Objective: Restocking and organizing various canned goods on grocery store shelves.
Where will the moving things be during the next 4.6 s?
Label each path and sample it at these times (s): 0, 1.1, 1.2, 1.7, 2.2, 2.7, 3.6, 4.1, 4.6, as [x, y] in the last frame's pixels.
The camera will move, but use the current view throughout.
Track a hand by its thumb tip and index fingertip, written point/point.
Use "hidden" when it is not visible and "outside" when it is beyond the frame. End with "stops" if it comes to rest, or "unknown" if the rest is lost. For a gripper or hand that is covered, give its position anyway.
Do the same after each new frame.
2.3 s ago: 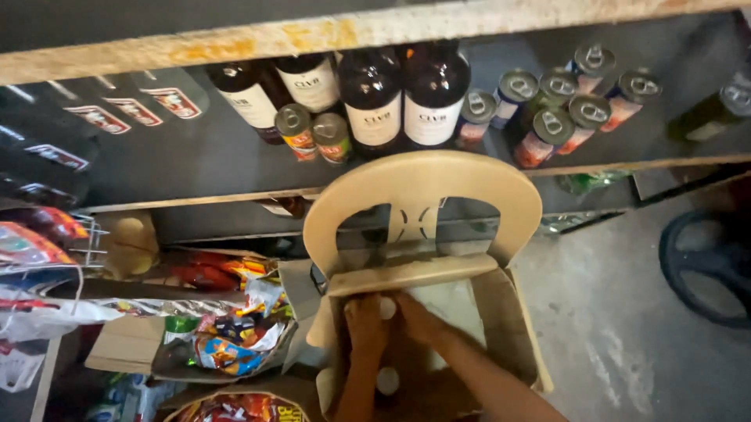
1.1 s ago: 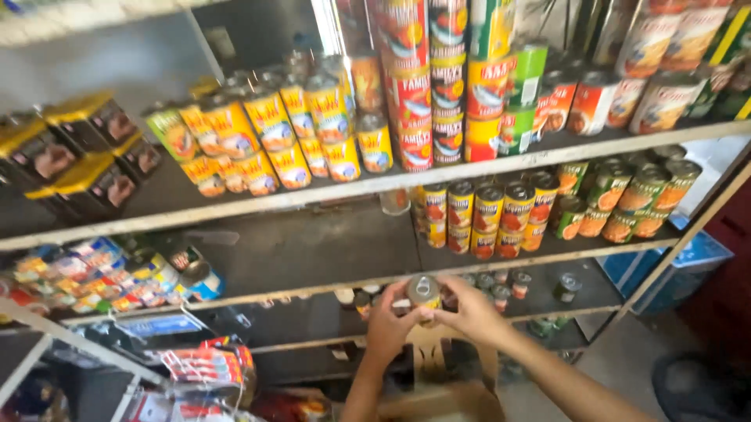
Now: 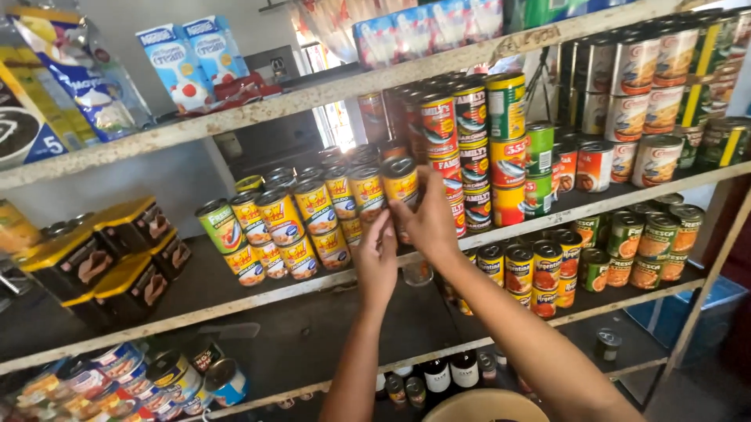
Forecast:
left hand: [391, 229]/[388, 210] [416, 252]/[416, 239] [417, 252]/[416, 237] [417, 252]/[416, 235] [436, 265]/[437, 257] [467, 363]/[465, 356] outside outside outside
right hand: [393, 201]/[417, 169] [417, 226]/[428, 221] [418, 226]/[428, 220] [423, 228]/[427, 222] [447, 269]/[440, 252] [484, 378]/[470, 364] outside outside outside

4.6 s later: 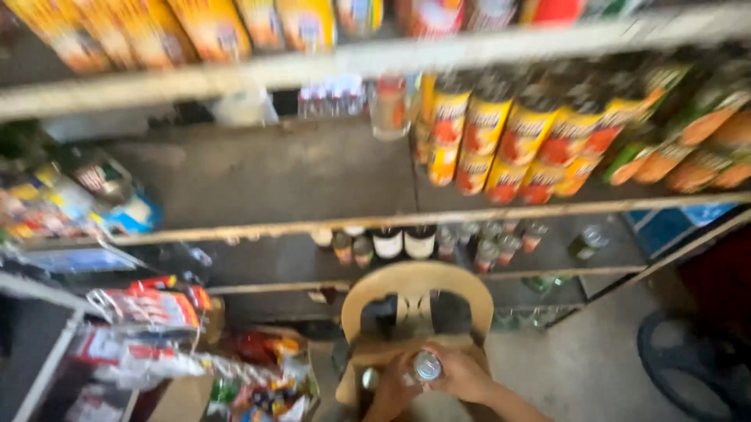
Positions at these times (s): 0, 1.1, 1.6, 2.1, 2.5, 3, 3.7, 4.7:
white Young's Town can: [425, 368] outside outside outside outside outside hidden hidden
left hand: [430, 384]/[417, 348] [373, 30]/outside [341, 6]/outside [346, 8]/[334, 3] [347, 6]/[338, 4] [347, 24]/[335, 13] [378, 329]/[382, 322] [391, 380]/[390, 369]
right hand: [426, 387]/[421, 348] [374, 12]/outside outside [369, 16]/outside [371, 27]/outside [375, 39]/outside [391, 332]/[383, 319] [397, 377]/[395, 357]

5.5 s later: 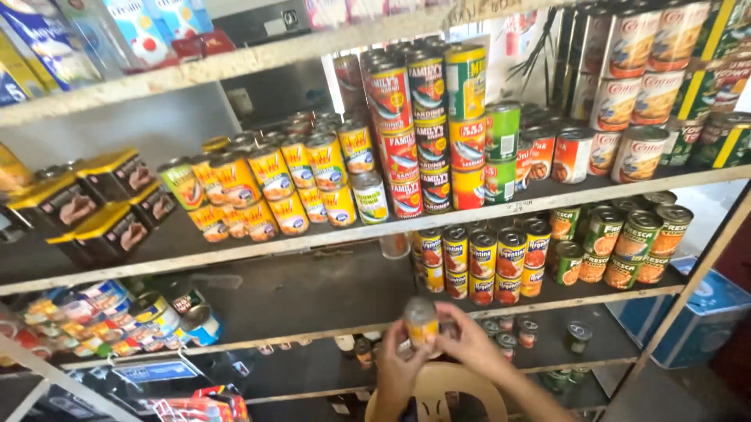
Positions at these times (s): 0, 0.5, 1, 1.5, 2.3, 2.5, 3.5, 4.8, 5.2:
yellow Wow Ulam caldereta can: [421, 322] [384, 200] [363, 146] [372, 144] stops
left hand: [428, 347]/[408, 321] [384, 223]/[370, 195] [362, 170]/[340, 146] [365, 166]/[348, 144] [368, 177]/[354, 158] [369, 178]/[357, 161] [376, 200]/[369, 199] outside outside
right hand: [430, 341]/[430, 314] [393, 229]/[397, 184] [380, 164]/[376, 146] [380, 166]/[385, 138] [378, 175]/[380, 145] [380, 177]/[377, 153] [389, 220]/[386, 209] outside outside

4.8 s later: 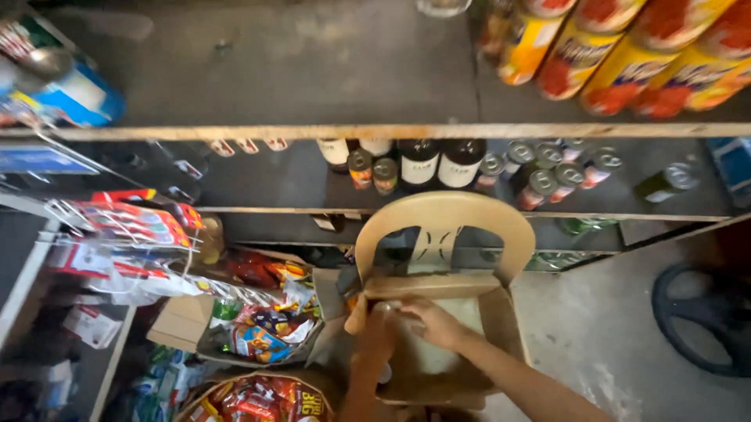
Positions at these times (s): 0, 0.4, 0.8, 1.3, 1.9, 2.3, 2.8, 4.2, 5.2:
white Young's Town can: [384, 374] [401, 365] [425, 353] [452, 340] [565, 172] hidden hidden hidden hidden
left hand: [399, 324]/[397, 312] [388, 342]/[389, 325] [411, 396]/[409, 374] unknown
right hand: [410, 323]/[401, 307] [406, 347]/[397, 334] [399, 346]/[393, 333] [438, 355]/[439, 335] [523, 201]/[543, 122] unknown

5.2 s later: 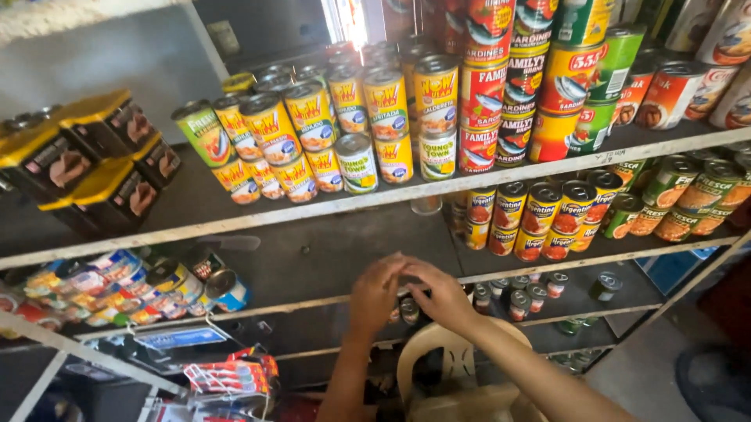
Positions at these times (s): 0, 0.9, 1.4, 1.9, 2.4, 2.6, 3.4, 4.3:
white Young's Town can: outside outside outside outside [434, 340] [425, 304] [327, 111] [334, 119]
left hand: [398, 273]/[401, 260] outside outside outside/[454, 403] [452, 361]/[437, 327] [444, 324]/[426, 287] [316, 132]/[302, 105] [333, 157]/[305, 122]
right hand: [409, 289]/[404, 269] outside outside outside [464, 362]/[452, 334] [451, 332]/[444, 301] [342, 147]/[355, 115] [347, 154]/[354, 124]

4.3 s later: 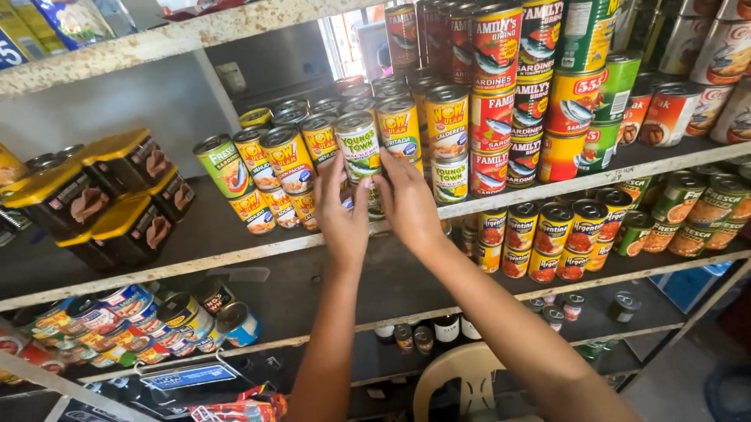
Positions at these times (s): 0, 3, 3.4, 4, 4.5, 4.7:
white Young's Town can: [359, 145] [343, 179] stops
yellow-labelled pull-tab can: hidden outside [471, 406] [455, 287] [454, 277] [451, 276]
right hand: [379, 179]/[386, 150] outside unknown

